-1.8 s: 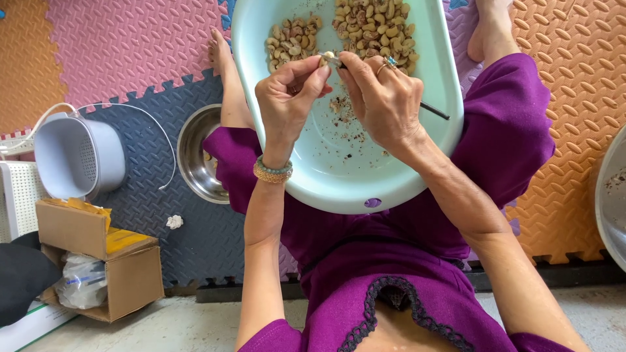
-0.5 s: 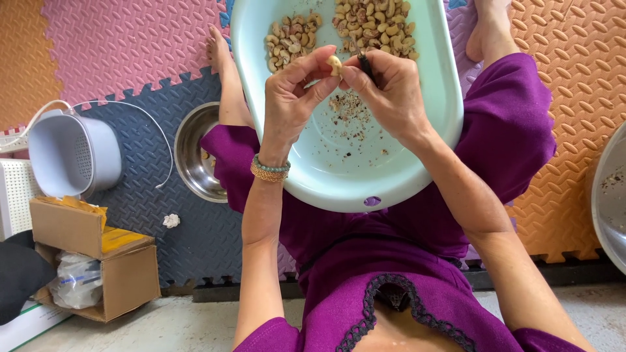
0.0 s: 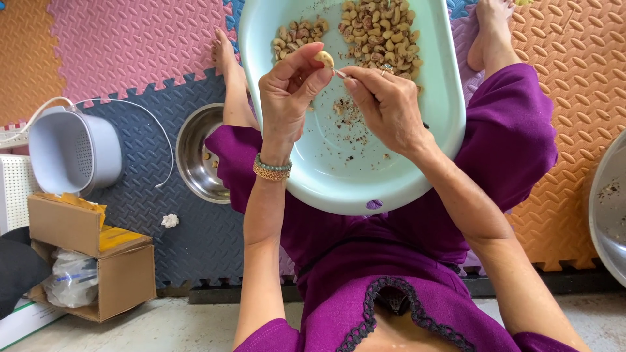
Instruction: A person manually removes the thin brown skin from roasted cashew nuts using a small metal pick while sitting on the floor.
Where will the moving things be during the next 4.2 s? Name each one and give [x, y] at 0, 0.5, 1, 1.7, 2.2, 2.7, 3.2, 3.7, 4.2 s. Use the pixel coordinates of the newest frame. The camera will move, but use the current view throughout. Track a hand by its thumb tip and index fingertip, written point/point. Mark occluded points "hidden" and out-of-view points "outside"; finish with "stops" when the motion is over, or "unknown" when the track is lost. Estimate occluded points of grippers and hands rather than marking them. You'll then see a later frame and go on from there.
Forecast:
small black-handled knife: [379, 98] [384, 94] [385, 85] [404, 43] [403, 42] [396, 47] [387, 55] [384, 62] [380, 64]
cashew nut: [325, 60] [325, 60] [329, 64] [154, 83] hidden hidden hidden hidden hidden
cashew nut: hidden hidden hidden hidden hidden hidden [328, 45] [355, 65] [354, 66]
left hand: [328, 78]/[316, 46] [329, 81]/[317, 47] [329, 82]/[322, 48] [180, 90]/[158, 75] [198, 129]/[182, 116] [288, 51]/[294, 42] [328, 53]/[328, 38] [354, 85]/[354, 55] [346, 89]/[347, 67]
right hand: [348, 81]/[343, 71] [348, 80]/[346, 68] [353, 70]/[351, 52] [389, 52]/[384, 35] [387, 56]/[379, 38] [384, 58]/[376, 41] [367, 63]/[368, 42] [365, 67]/[365, 49] [358, 73]/[358, 52]

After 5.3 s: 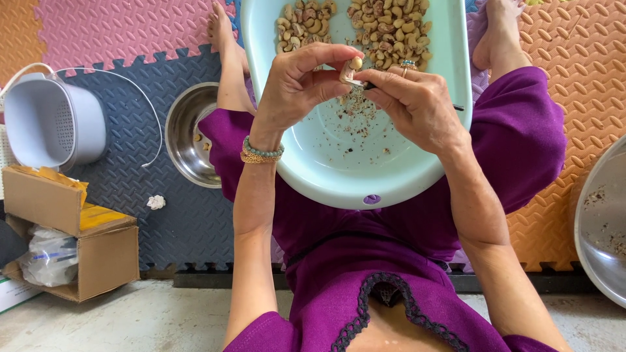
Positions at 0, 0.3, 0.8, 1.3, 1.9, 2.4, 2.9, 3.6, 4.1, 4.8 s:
small black-handled knife: [401, 94] [402, 92] [398, 91] [398, 87] [398, 80] [397, 85] [403, 77] [401, 86] [402, 82] [402, 73]
cashew nut: [350, 69] [352, 68] [349, 61] [349, 61] [346, 52] stops
left hand: [348, 93]/[350, 55] [349, 95]/[351, 53] [346, 88]/[345, 46] [347, 88]/[344, 44] [343, 77]/[338, 37] [343, 83]/[342, 40] [341, 78]/[340, 41] [344, 84]/[341, 40] [344, 85]/[339, 41] [336, 75]/[338, 38]
right hand: [368, 98]/[360, 76] [367, 93]/[362, 74] [366, 86]/[359, 65] [361, 84]/[356, 67] [368, 65]/[367, 44] [360, 81]/[358, 64] [365, 62]/[362, 49] [361, 82]/[357, 64] [359, 74]/[357, 58] [370, 65]/[371, 47]

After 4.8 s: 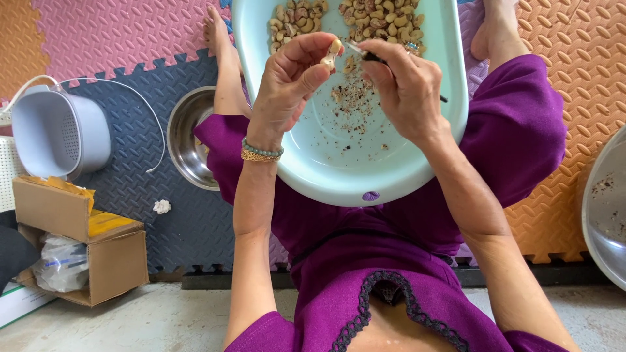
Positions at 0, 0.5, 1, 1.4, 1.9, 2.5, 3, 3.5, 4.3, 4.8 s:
small black-handled knife: [393, 69] [392, 82] [392, 82] [394, 80] [395, 80] [400, 77] [396, 82] [395, 84] [398, 76] [392, 84]
left hand: [327, 75]/[327, 38] [334, 86]/[332, 43] [335, 82]/[329, 39] [332, 84]/[330, 39] [334, 83]/[334, 39] [330, 83]/[329, 46] [336, 89]/[334, 46] [335, 85]/[331, 46] [330, 81]/[331, 45] [334, 79]/[327, 41]
right hand: [362, 63]/[361, 45] [353, 79]/[352, 62] [351, 82]/[349, 65] [354, 74]/[352, 60] [353, 72]/[353, 59] [357, 68]/[356, 56] [356, 79]/[354, 60] [355, 82]/[354, 65] [359, 67]/[360, 52] [353, 81]/[352, 64]

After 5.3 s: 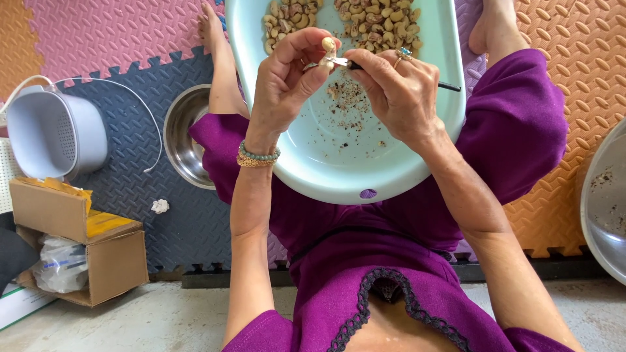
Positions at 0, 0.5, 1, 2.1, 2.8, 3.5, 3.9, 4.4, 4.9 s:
left hand: [330, 77]/[324, 37] [321, 74]/[323, 38] [321, 73]/[316, 31] [321, 76]/[323, 39] [323, 81]/[321, 40] [318, 80]/[312, 33] [324, 77]/[317, 34] [313, 71]/[316, 33] [320, 76]/[312, 32]

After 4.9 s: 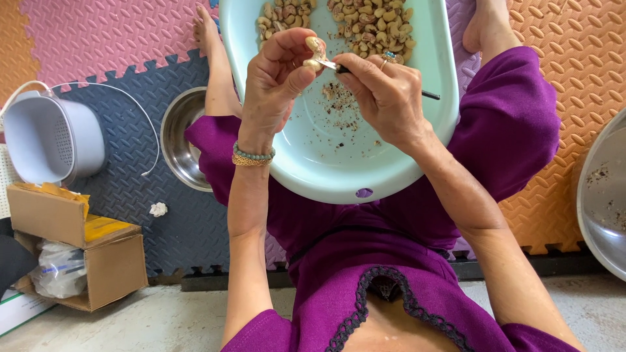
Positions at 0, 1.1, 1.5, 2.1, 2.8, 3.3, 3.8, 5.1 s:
cashew nut: [315, 54] [314, 54] [313, 56] [314, 53] [320, 58] [319, 60] [318, 63] [321, 70]
left hand: [314, 78]/[306, 35] [301, 67]/[305, 32] [298, 66]/[306, 37] [298, 64]/[305, 35] [318, 82]/[314, 37] [310, 77]/[313, 46] [316, 88]/[312, 47] [316, 95]/[317, 53]
right hand: [340, 73]/[337, 58] [340, 72]/[340, 56] [340, 69]/[339, 54] [346, 60]/[344, 47] [341, 72]/[339, 53] [343, 68]/[341, 55] [345, 71]/[345, 54] [346, 79]/[345, 68]

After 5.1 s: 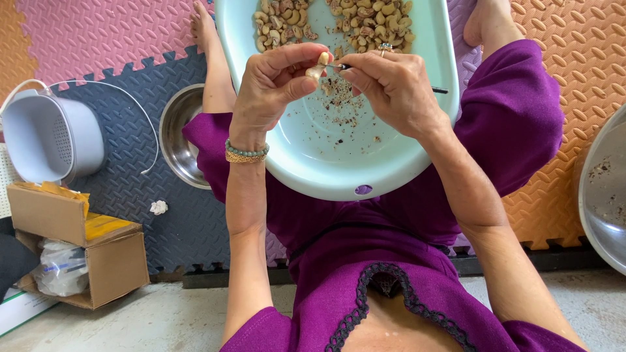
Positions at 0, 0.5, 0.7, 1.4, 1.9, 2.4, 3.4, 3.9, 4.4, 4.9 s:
small black-handled knife: [385, 78] [383, 72] [383, 71] [384, 71] [381, 72] [382, 72] [382, 69] [383, 70] [386, 72] [382, 63]
cashew nut: [319, 66] [316, 55] [316, 55] [318, 56] [314, 51] [316, 51] [318, 41] [315, 41] [315, 46] [321, 53]
left hand: [314, 92]/[315, 48] [316, 83]/[313, 36] [316, 83]/[314, 38] [308, 73]/[313, 35] [307, 71]/[308, 30] [306, 67]/[310, 33] [303, 54]/[307, 24] [310, 60]/[306, 26] [309, 63]/[308, 32] [321, 74]/[321, 43]
right hand: [345, 75]/[343, 64] [339, 66]/[337, 55] [341, 65]/[339, 53] [345, 63]/[344, 45] [344, 64]/[342, 47] [344, 62]/[340, 49] [343, 57]/[343, 41] [347, 56]/[346, 42] [346, 56]/[344, 44] [348, 44]/[348, 30]

